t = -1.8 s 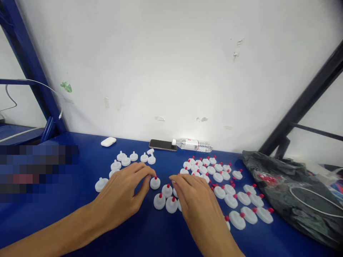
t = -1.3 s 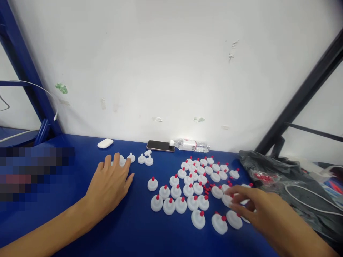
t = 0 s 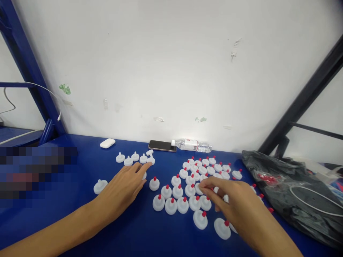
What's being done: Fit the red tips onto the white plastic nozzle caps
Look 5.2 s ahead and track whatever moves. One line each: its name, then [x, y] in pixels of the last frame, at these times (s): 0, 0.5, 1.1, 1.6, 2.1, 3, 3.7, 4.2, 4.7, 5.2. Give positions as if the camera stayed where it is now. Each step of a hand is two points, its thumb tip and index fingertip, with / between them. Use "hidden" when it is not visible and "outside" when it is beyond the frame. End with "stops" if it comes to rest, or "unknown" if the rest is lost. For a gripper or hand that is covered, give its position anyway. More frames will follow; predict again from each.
white nozzle cap: [143, 175] [158, 189] [156, 188] [156, 189] [157, 199] [155, 196] [157, 192] [155, 187] [150, 183] [146, 180]
small red tip: hidden hidden hidden hidden hidden hidden [159, 200] [158, 190] [153, 184] [150, 178]
left hand: [141, 176]/[151, 165] [155, 195]/[167, 187] [152, 195]/[169, 190] [153, 197]/[168, 189] [158, 204]/[173, 194] [168, 203]/[169, 206] [163, 208]/[159, 199] [163, 193]/[161, 193] [144, 166]/[150, 167] [147, 173]/[150, 170]
right hand: [205, 188]/[200, 193] [171, 194]/[164, 187] [173, 192]/[166, 189] [172, 192]/[164, 188] [163, 199]/[158, 185] [167, 192]/[161, 196] [167, 209]/[156, 187] [167, 205]/[157, 181] [177, 184]/[171, 178] [179, 182]/[175, 179]

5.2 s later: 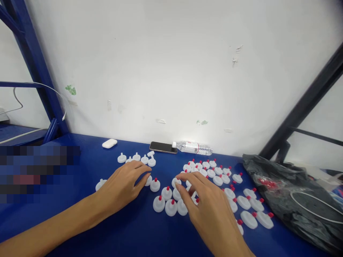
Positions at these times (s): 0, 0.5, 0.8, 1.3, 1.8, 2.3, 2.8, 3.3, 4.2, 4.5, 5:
white nozzle cap: [144, 160] [144, 160] [144, 160] [145, 159] [147, 162] [151, 166] [153, 175] [156, 179] [169, 188] [165, 184] [165, 184]
left hand: [148, 173]/[151, 171] [163, 151]/[163, 145] [154, 148]/[155, 141] [147, 158]/[148, 152] [150, 157]/[152, 156] [158, 169]/[155, 165] [158, 176]/[161, 172] [161, 178]/[160, 183] [167, 199]/[176, 193] [160, 192]/[175, 194] [165, 192]/[175, 188]
right hand: [180, 183]/[175, 180] [185, 179]/[188, 175] [195, 173]/[194, 178] [223, 173]/[218, 176] [229, 199]/[222, 198] [222, 193]/[215, 190] [214, 198]/[208, 202] [194, 185]/[189, 190] [178, 195]/[171, 184] [177, 195]/[167, 185] [178, 194]/[171, 183]

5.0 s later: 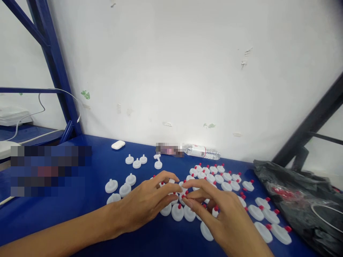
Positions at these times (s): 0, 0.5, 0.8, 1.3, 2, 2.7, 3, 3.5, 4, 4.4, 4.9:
white nozzle cap: [173, 187] [176, 191] [174, 191] [170, 195] [168, 199] [169, 192] [191, 182] [228, 215] [226, 217] [226, 217] hidden
white nozzle cap: [131, 180] [131, 180] [131, 180] [131, 180] [131, 180] [131, 180] [131, 180] hidden hidden hidden [167, 186]
small red tip: [184, 196] [183, 203] [179, 204] [171, 206] hidden hidden hidden hidden hidden hidden hidden
left hand: [172, 195]/[182, 192] [174, 201]/[186, 203] [180, 228]/[192, 207] [185, 219]/[186, 204] [185, 214]/[181, 210] [166, 176]/[175, 185] [164, 176]/[168, 177] [143, 170]/[142, 169] [148, 177]/[148, 181] [142, 179]/[147, 176] [169, 190]/[176, 181]
right hand: [186, 199]/[179, 186] [185, 202]/[178, 191] [180, 207]/[176, 189] [182, 210]/[172, 177] [176, 218]/[168, 205] [181, 192]/[175, 195] [201, 179]/[198, 184] [232, 208]/[229, 213] [220, 200]/[214, 203] [223, 203]/[217, 209] [198, 185]/[194, 185]

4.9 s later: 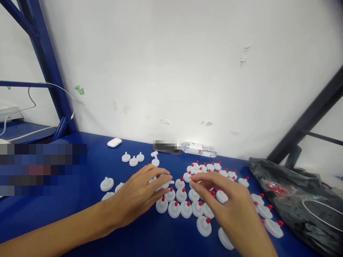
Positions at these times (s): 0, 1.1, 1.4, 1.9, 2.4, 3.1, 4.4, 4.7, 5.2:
white nozzle cap: [163, 183] [171, 191] [169, 192] [168, 192] [157, 183] [146, 174] stops
white nozzle cap: [120, 188] [120, 188] [120, 188] [120, 188] hidden hidden [153, 191] [157, 195] [161, 205]
small red tip: hidden hidden hidden [176, 203] [161, 185] [146, 168] stops
left hand: [166, 188]/[172, 179] [176, 201]/[178, 187] [177, 208]/[176, 188] [175, 208]/[175, 190] [154, 166]/[155, 173] [135, 172]/[130, 174] [166, 201]/[165, 188] [168, 210]/[170, 199] [171, 212]/[174, 198]
right hand: [195, 183]/[191, 183] [172, 200]/[168, 203] [172, 203]/[165, 202] [172, 199]/[165, 203] [180, 188]/[174, 187] [189, 182]/[184, 183] [223, 200]/[221, 196] [227, 198]/[223, 193] [258, 215]/[254, 211]

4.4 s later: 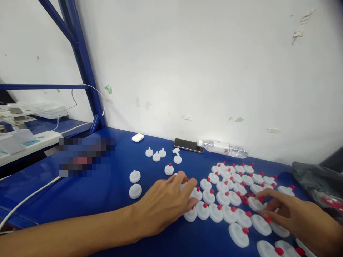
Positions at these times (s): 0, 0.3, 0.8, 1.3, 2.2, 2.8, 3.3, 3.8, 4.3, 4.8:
white nozzle cap: [185, 188] [189, 194] [194, 208] [192, 206] [194, 201] [195, 201] [197, 190] [195, 194] [195, 197] [195, 197]
small red tip: hidden hidden hidden hidden [238, 182] [205, 203] [197, 206] [197, 212] stops
left hand: [195, 199]/[192, 186] [197, 209]/[199, 199] [204, 213]/[205, 198] [196, 202]/[195, 203] [198, 200]/[202, 193] [200, 202]/[207, 192] [195, 214]/[199, 172] [204, 224]/[204, 180] [206, 225]/[209, 185] [211, 225]/[213, 186]
right hand: [259, 207]/[255, 202] [267, 206]/[259, 200] [313, 234]/[305, 228] [264, 197]/[257, 201] [243, 186]/[236, 188] [203, 208]/[201, 204] [198, 206]/[201, 178] [198, 218]/[191, 192] [200, 215]/[192, 195] [201, 215]/[193, 194]

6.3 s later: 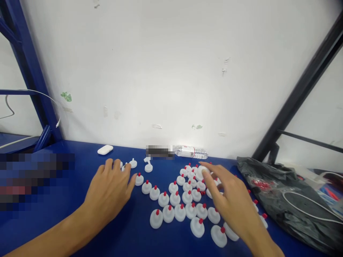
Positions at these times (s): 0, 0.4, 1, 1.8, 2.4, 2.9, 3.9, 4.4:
white nozzle cap: [203, 173] [214, 184] hidden hidden hidden hidden hidden hidden
left hand: [132, 173]/[132, 174] [116, 186]/[119, 188] [105, 199]/[123, 183] [124, 173]/[126, 174] [126, 180]/[123, 182] [124, 180]/[126, 180] [124, 183]/[127, 181] [128, 173]/[136, 163]
right hand: [203, 173]/[198, 166] [209, 180]/[214, 193] [208, 191]/[207, 197] [211, 180]/[209, 184] [217, 183]/[213, 184] [217, 192]/[209, 190] [212, 196]/[205, 198] [212, 180]/[208, 179]

